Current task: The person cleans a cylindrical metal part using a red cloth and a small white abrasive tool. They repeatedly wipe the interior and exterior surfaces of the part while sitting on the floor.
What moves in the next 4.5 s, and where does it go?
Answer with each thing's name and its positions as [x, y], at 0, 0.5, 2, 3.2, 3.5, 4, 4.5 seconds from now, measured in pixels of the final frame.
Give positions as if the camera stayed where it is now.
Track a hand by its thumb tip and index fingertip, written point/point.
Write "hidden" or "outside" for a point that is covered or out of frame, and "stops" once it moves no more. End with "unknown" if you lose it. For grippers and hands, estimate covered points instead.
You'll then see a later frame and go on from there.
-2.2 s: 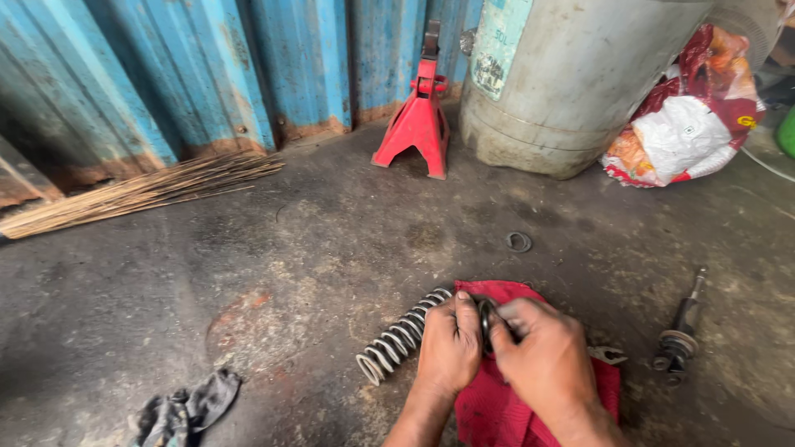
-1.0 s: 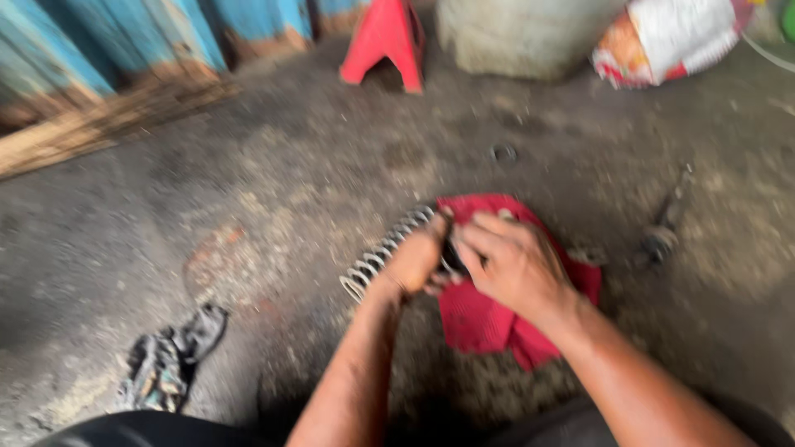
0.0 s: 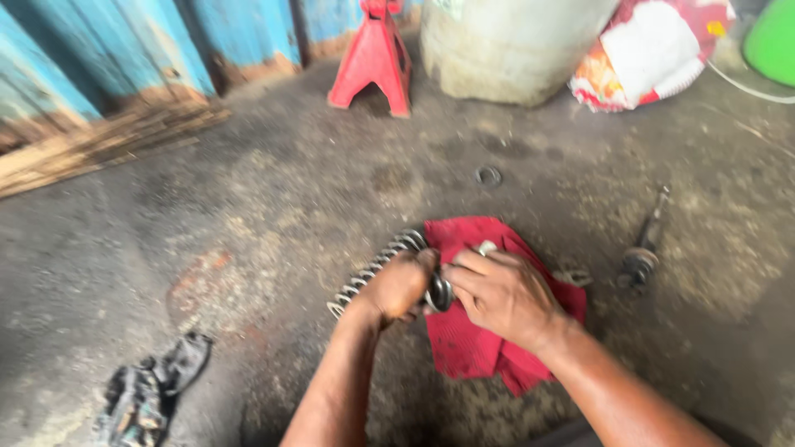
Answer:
round metal cup part: [439, 292] [432, 268] [440, 293] [441, 283] [435, 285] [430, 278] [436, 265]
left hand: [432, 249]/[438, 284] [403, 238]/[440, 254] [430, 255]/[444, 291] [420, 254]/[443, 261] [420, 251]/[444, 261] [417, 248]/[432, 257] [404, 235]/[446, 250]
right hand: [460, 282]/[454, 276] [493, 255]/[490, 250] [466, 307]/[454, 301] [436, 281]/[433, 277] [433, 284]/[430, 282] [443, 295]/[436, 296] [464, 270]/[457, 259]

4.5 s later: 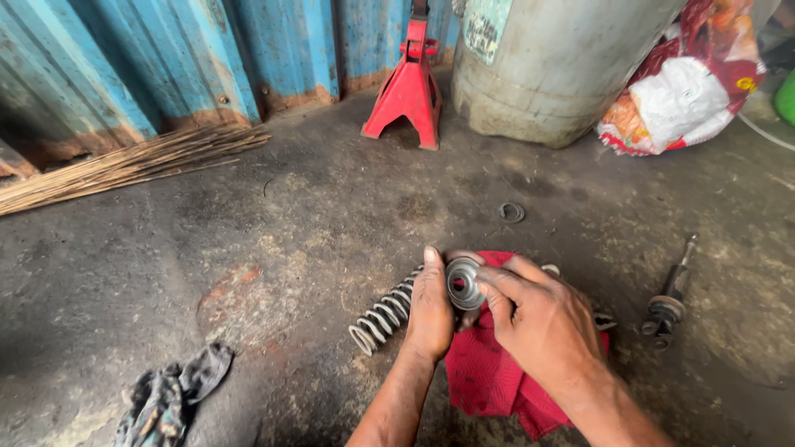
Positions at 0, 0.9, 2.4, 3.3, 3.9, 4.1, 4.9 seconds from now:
round metal cup part: [465, 283] [496, 280] [475, 279] [481, 303] [477, 302] [482, 301] [495, 300]
folded grey sandpaper: hidden [532, 280] [517, 309] [506, 301] [499, 296] [507, 323] [495, 345]
left hand: [435, 252]/[475, 269] [500, 309]/[495, 252] [446, 256]/[486, 259] [466, 259]/[480, 306] [464, 265]/[486, 302] [485, 273]/[484, 292] [487, 272]/[485, 293]
right hand: [493, 290]/[486, 278] [511, 269]/[517, 264] [507, 283]/[505, 275] [494, 284]/[493, 277] [492, 294]/[494, 294] [489, 300]/[494, 298] [482, 310]/[488, 314]

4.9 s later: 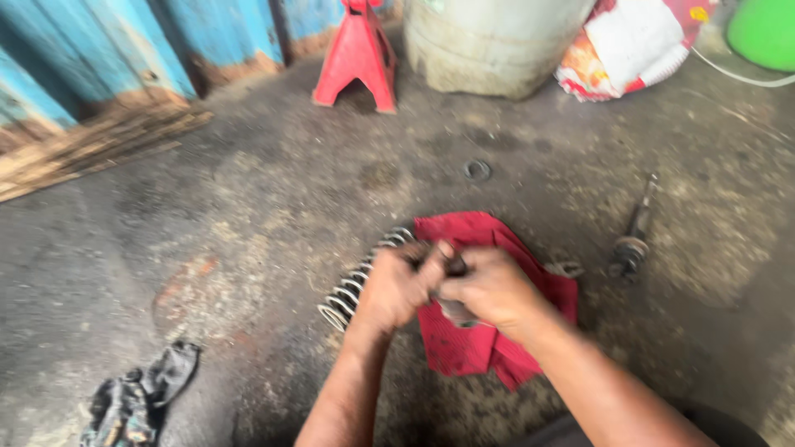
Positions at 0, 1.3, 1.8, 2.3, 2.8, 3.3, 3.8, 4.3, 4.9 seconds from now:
round metal cup part: [452, 266] [427, 254] [418, 258] [415, 252] [417, 253] [409, 252] stops
folded grey sandpaper: [457, 310] [434, 279] [452, 265] [443, 268] [451, 258] [446, 261] [441, 267] stops
left hand: [441, 238]/[443, 259] [408, 231]/[429, 265] [398, 229]/[430, 244] [391, 230]/[423, 241] [390, 228]/[424, 235] [383, 229]/[417, 232] [383, 227]/[418, 231] [380, 229]/[415, 232] [387, 231]/[418, 233]
right hand: [442, 277]/[447, 281] [418, 284]/[410, 275] [430, 270]/[431, 257] [424, 272]/[423, 259] [426, 267]/[425, 254] [420, 270]/[421, 257] stops

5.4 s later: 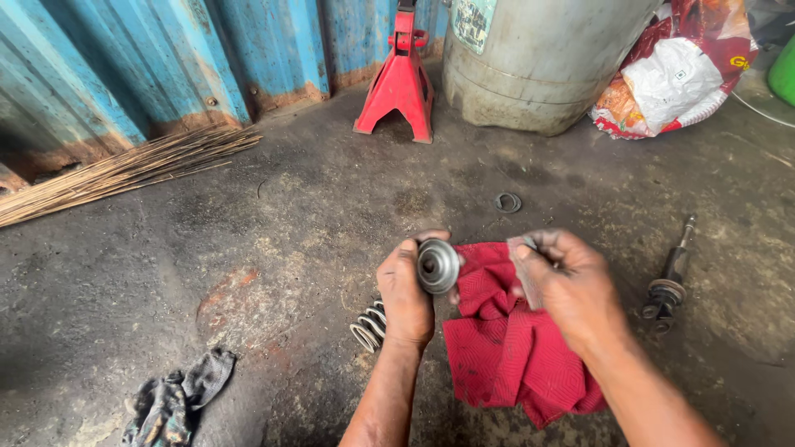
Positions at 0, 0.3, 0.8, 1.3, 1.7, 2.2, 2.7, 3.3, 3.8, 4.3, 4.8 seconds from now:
round metal cup part: [436, 266] [476, 248] [489, 268] [484, 271] [434, 262] [447, 262] [456, 283] [437, 267] [442, 271] [446, 274] [453, 262]
red cloth: [515, 341] [515, 341] [515, 341] [515, 341] [515, 341] [524, 319] [497, 355] [514, 316] [477, 357] [480, 353] [498, 282]
folded grey sandpaper: [527, 271] [507, 287] [531, 266] [511, 278] [578, 277] hidden hidden hidden hidden hidden hidden
left hand: [408, 238]/[445, 238] [462, 247]/[464, 218] [498, 293]/[484, 242] [496, 292]/[488, 250] [455, 264]/[439, 243] [431, 240]/[447, 250] [446, 248]/[458, 267] [417, 244]/[448, 241] [442, 250]/[457, 251] [413, 236]/[461, 259] [437, 243]/[457, 260]
right hand: [503, 249]/[500, 251] [496, 262]/[495, 262] [512, 262]/[516, 246] [502, 285]/[506, 275] [540, 305]/[557, 266] [550, 259]/[561, 272] [464, 279]/[467, 270] [553, 228]/[534, 223] [463, 287]/[476, 284] [496, 291]/[492, 285] [458, 316]/[463, 301]

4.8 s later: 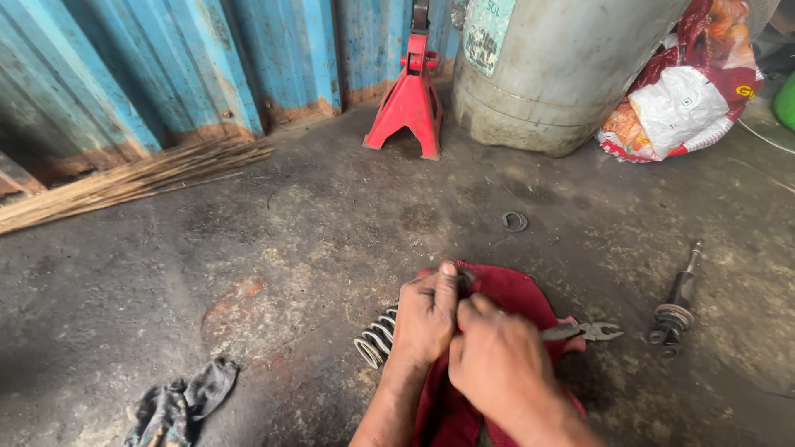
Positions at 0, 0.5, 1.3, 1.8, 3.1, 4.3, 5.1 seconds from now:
round metal cup part: [463, 283] [433, 285] [458, 297] [469, 294] [487, 293] [490, 296] [495, 285]
red cloth: [509, 304] [533, 338] [529, 336] [531, 365] stops
folded grey sandpaper: hidden hidden hidden [524, 315] hidden hidden [522, 292]
left hand: [449, 264]/[467, 282] [394, 257]/[449, 266] [422, 259]/[475, 283] [432, 259]/[472, 272] [477, 295]/[490, 268] [484, 298]/[494, 278] [492, 309]/[483, 260]
right hand: [467, 337]/[471, 322] [603, 271]/[574, 255] [556, 271]/[585, 258] [519, 299]/[517, 277] [505, 302]/[493, 286] [503, 296]/[504, 285] [508, 294]/[506, 290]

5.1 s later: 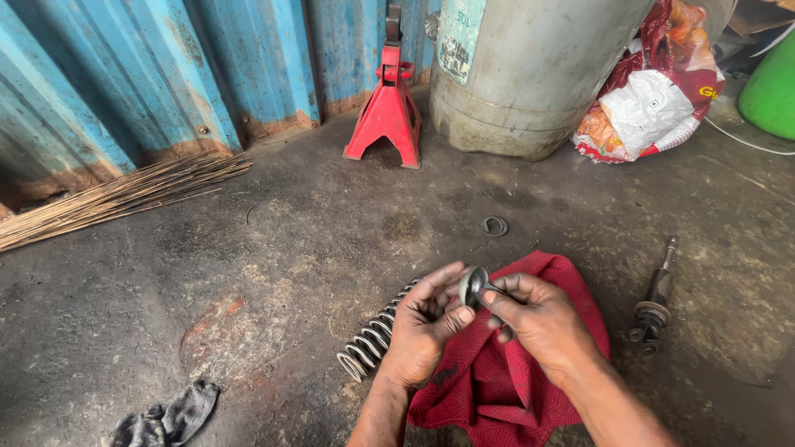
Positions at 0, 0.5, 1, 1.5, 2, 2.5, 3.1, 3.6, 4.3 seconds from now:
round metal cup part: [473, 288] [478, 299] [478, 301] [475, 310] [374, 250] [376, 269] [404, 285] [430, 291] [426, 297]
red cloth: [507, 366] [507, 366] [507, 366] [507, 366] [507, 366] [676, 316] [471, 416] stops
folded grey sandpaper: [499, 294] [533, 286] [505, 297] [492, 318] [480, 336] [470, 377] [456, 436] [443, 362] [443, 362]
left hand: [470, 313]/[461, 264] [469, 311]/[471, 275] [475, 310]/[478, 280] [470, 310]/[479, 296] [378, 254]/[370, 229] [340, 251]/[389, 244] [371, 264]/[421, 265] [398, 268]/[442, 264] [408, 283]/[440, 269]
right hand: [487, 296]/[485, 292] [498, 283]/[498, 274] [488, 294]/[492, 281] [484, 294]/[484, 286] [476, 343]/[477, 333] [675, 328]/[683, 330] outside/[457, 443] [655, 337]/[658, 336] [667, 321]/[674, 320]

